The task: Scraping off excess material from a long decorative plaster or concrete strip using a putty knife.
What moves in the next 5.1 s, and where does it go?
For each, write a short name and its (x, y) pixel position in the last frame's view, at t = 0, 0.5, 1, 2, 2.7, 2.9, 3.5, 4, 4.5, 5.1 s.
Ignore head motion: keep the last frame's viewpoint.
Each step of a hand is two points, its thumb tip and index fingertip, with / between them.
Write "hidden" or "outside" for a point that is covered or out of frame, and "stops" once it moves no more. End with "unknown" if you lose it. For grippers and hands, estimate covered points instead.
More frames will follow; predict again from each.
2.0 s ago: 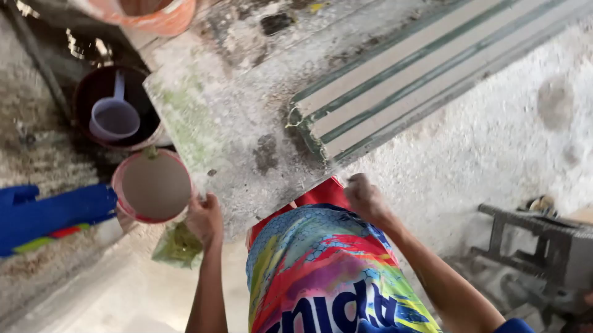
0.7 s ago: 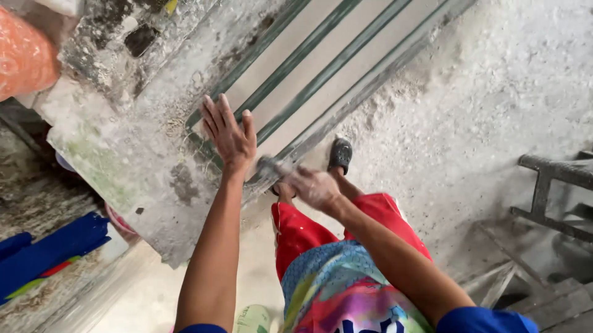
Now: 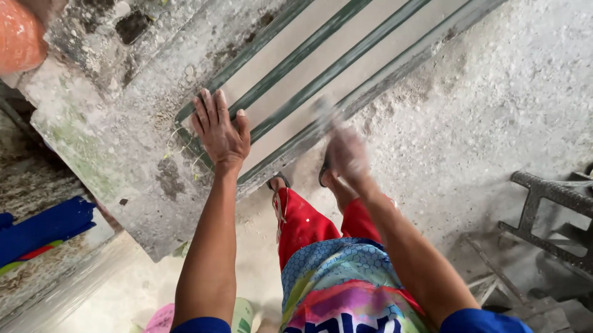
plaster-covered putty knife: (325, 113) (372, 84) (404, 66) (313, 140) (326, 130) (431, 52) (358, 109) (250, 224) (352, 117) (392, 84)
left hand: (240, 112)/(217, 92) (238, 111)/(216, 92) (239, 112)/(217, 92) (238, 112)/(219, 93) (238, 112)/(217, 93) (238, 113)/(218, 94) (239, 116)/(219, 97) (242, 118)/(217, 94) (328, 50)/(296, 24) outside
right hand: (334, 142)/(328, 132) (369, 106)/(366, 92) (398, 93)/(394, 73) (334, 153)/(319, 137) (339, 147)/(336, 138) (439, 71)/(426, 68) (372, 114)/(364, 105) (273, 231)/(259, 219) (368, 129)/(354, 106) (408, 105)/(405, 78)

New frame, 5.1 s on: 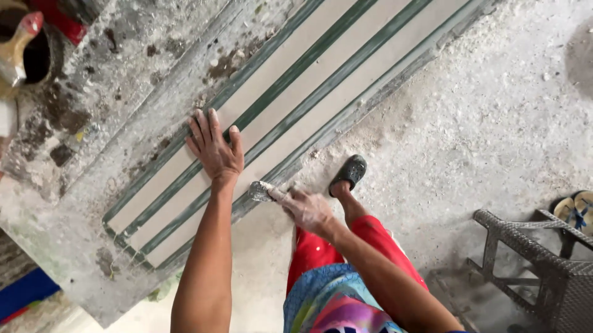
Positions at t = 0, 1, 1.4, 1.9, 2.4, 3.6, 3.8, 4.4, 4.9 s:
plaster-covered putty knife: (265, 192) (391, 80) (319, 133) (316, 147) (325, 132) outside (373, 95) (425, 61) outside
left hand: (234, 124)/(211, 107) (235, 126)/(214, 109) (233, 124)/(212, 106) (235, 125)/(213, 108) (234, 124)/(213, 106) (266, 101)/(231, 83) (327, 56)/(298, 30) (342, 52)/(314, 27) (345, 47)/(315, 25)
right hand: (285, 206)/(272, 190) (385, 108)/(378, 88) (336, 150)/(327, 131) (338, 161)/(327, 154) (342, 149)/(333, 132) (525, 4)/(506, 4) (405, 103)/(389, 86) (438, 77)/(432, 52) outside

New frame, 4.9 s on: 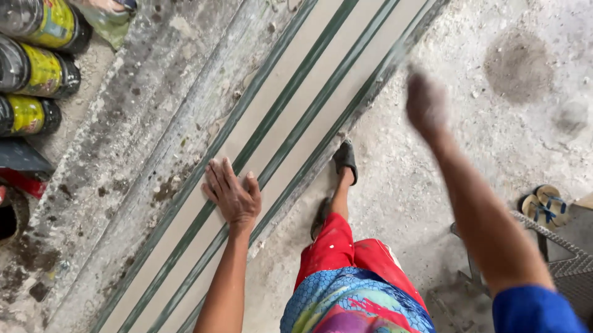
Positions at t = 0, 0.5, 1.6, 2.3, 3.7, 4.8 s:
plaster-covered putty knife: (406, 59) (357, 137) (373, 92) (376, 74) (392, 74) outside
left hand: (250, 173)/(224, 159) (251, 172)/(227, 157) (253, 167)/(230, 155) (280, 105)/(248, 103) (329, 29)/(301, 25) (332, 24)/(305, 20)
right hand: (414, 71)/(405, 88) (371, 139)/(375, 143) (392, 101)/(387, 97) (397, 86)/(389, 72) (419, 78)/(404, 57) outside

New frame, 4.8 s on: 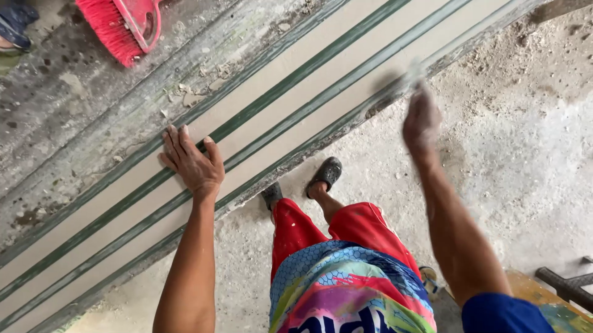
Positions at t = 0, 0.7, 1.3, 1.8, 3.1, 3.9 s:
plaster-covered putty knife: (416, 76) (341, 127) (299, 156) (326, 136) (402, 77) (393, 88)
left hand: (208, 139)/(184, 127) (207, 139)/(183, 126) (211, 138)/(186, 124) (212, 141)/(188, 129) (315, 68)/(291, 44) (318, 68)/(296, 45)
right hand: (421, 96)/(417, 79) (356, 134)/(348, 121) (322, 166)/(310, 149) (334, 165)/(329, 140) (406, 93)/(409, 79) (410, 102)/(407, 88)

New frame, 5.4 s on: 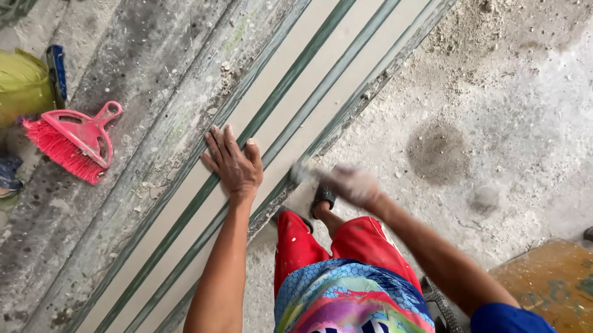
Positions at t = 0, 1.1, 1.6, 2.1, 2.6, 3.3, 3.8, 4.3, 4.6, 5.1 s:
plaster-covered putty knife: (307, 173) (348, 121) (359, 113) (364, 105) (371, 88) outside (420, 34) (416, 42) outside outside
left hand: (249, 143)/(225, 126) (252, 139)/(228, 126) (252, 139)/(230, 126) (261, 121)/(235, 110) (300, 62)/(269, 54) stops
right hand: (329, 176)/(316, 164) (382, 132)/(359, 126) (382, 126)/(368, 108) (392, 112)/(376, 99) (397, 102)/(383, 81) (475, 14)/(461, 6) (455, 37)/(430, 28) (444, 53)/(425, 39) outside outside/(475, 10)

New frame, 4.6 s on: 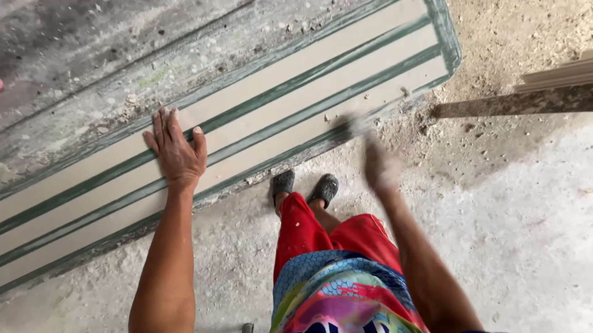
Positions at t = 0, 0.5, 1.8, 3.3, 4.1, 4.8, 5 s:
plaster-covered putty knife: (359, 126) (367, 128) (414, 102) (363, 135) (380, 120) (291, 162) (253, 185)
right hand: (369, 146)/(367, 134) (377, 142)/(376, 147) (427, 122)/(429, 101) (397, 133)/(387, 120) (380, 145)/(377, 133) (303, 185)/(300, 165) (277, 200)/(267, 182)

